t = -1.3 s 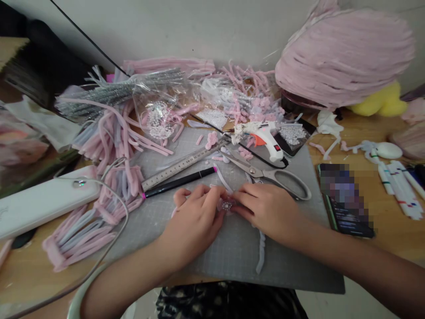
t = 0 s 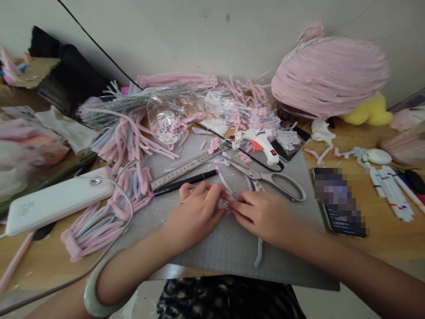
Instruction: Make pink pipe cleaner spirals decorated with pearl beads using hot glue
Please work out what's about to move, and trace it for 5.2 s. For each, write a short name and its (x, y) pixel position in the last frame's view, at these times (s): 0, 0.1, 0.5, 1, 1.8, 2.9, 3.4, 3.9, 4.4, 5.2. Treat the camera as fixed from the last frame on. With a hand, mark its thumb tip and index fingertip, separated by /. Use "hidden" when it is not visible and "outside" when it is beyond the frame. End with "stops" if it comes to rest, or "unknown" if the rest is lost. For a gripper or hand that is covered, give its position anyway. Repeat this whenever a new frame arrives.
pink pipe cleaner spiral with pearl: (224, 205) (224, 205) (224, 205) (221, 194) stops
left hand: (223, 206)/(224, 197) (222, 206)/(224, 198) (223, 207)/(224, 199) (216, 196)/(218, 185) (202, 165)/(196, 164) (225, 165)/(222, 159) (202, 155)/(195, 148) stops
right hand: (235, 211)/(232, 208) (235, 211)/(233, 208) (235, 210)/(233, 209) (247, 193)/(241, 187) (224, 200)/(225, 185) (370, 200)/(344, 206) (375, 237)/(360, 231) (370, 233)/(356, 228) (368, 234)/(355, 230) (366, 217)/(352, 196)

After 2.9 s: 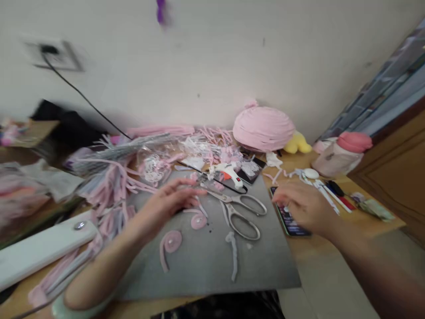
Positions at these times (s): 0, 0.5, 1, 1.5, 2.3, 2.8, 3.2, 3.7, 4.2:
left hand: (196, 192)/(196, 188) (181, 187)/(176, 183) stops
right hand: (279, 200)/(271, 208) (312, 231)/(305, 230) (310, 230)/(302, 229) (309, 230)/(302, 230) (304, 217)/(295, 204) stops

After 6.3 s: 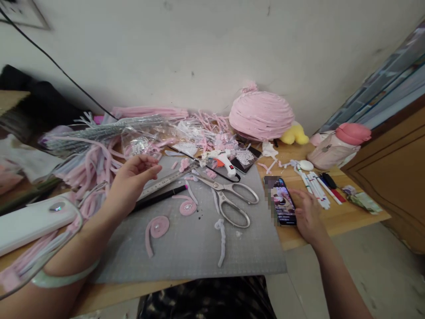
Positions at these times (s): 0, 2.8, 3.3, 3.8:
left hand: (161, 168)/(156, 164) (121, 155)/(125, 146) (126, 156)/(128, 149) (127, 157)/(131, 150)

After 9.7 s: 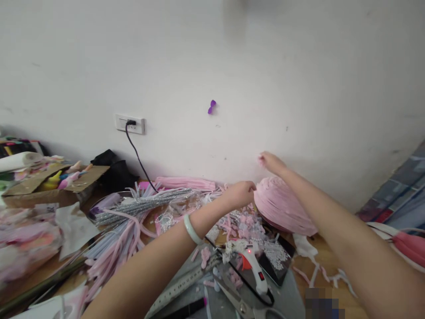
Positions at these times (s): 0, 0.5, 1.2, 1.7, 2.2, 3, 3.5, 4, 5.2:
small pink pipe cleaner flower: hidden (314, 166) (333, 165) (282, 179) (285, 179) (288, 178) stops
bunch of thin wires: (254, 190) (263, 194) (241, 152) (220, 122) (174, 115) (151, 159) (138, 178) (120, 191) (54, 194)
single thin wire strand: hidden hidden (260, 155) (242, 115) (246, 88) (233, 116) (208, 134) (201, 137) (259, 215)
left hand: (250, 192)/(255, 191) (271, 197)/(269, 194) (249, 152)/(247, 154) (224, 103)/(224, 119) (173, 81)/(182, 102) (155, 144)/(161, 157) (141, 159)/(143, 171) (129, 174)/(128, 190) (56, 179)/(54, 186)

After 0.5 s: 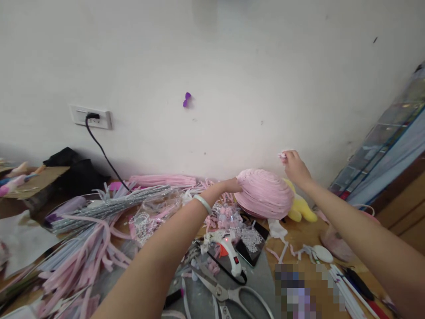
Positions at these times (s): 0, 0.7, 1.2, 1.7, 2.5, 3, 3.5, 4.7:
small pink pipe cleaner flower: (284, 157) (298, 155) (258, 171) (260, 170) (262, 169) stops
bunch of thin wires: (240, 185) (218, 146) (189, 114) (129, 107) (104, 155) (91, 177) (68, 192) outside
single thin wire strand: hidden (236, 148) (211, 108) (208, 79) (197, 108) (173, 127) (166, 130) (228, 204)
left hand: (246, 187)/(245, 185) (225, 145)/(224, 147) (192, 95)/(192, 112) (123, 67)/(134, 91) (110, 139)/(115, 153) (95, 156)/(94, 169) (80, 173)/(77, 191) outside
right hand: (285, 160)/(278, 156) (298, 164)/(288, 158) (261, 179)/(250, 175) (250, 180)/(249, 175) (247, 160)/(239, 157) (189, 219)/(181, 215) (207, 189)/(213, 203) (236, 195)/(240, 195)

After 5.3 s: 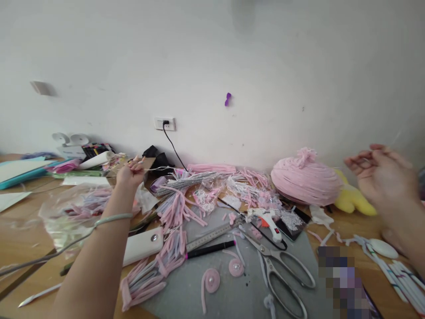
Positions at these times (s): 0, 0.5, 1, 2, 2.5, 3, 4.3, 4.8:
bunch of thin wires: (140, 167) (123, 160) hidden hidden hidden hidden hidden hidden
single thin wire strand: hidden hidden hidden (256, 245) (247, 225) (173, 148) hidden hidden
large silver scissors: (274, 259) (274, 259) (274, 259) (271, 264) (284, 280) (280, 288) stops
left hand: (125, 152)/(131, 149) (108, 140)/(116, 139) unknown
right hand: (362, 157)/(368, 148) (346, 164)/(348, 158) (287, 193)/(287, 193) (273, 275)/(278, 265) (286, 293)/(292, 284) (260, 257)/(258, 255) (297, 196)/(300, 204) (318, 222)/(318, 229)

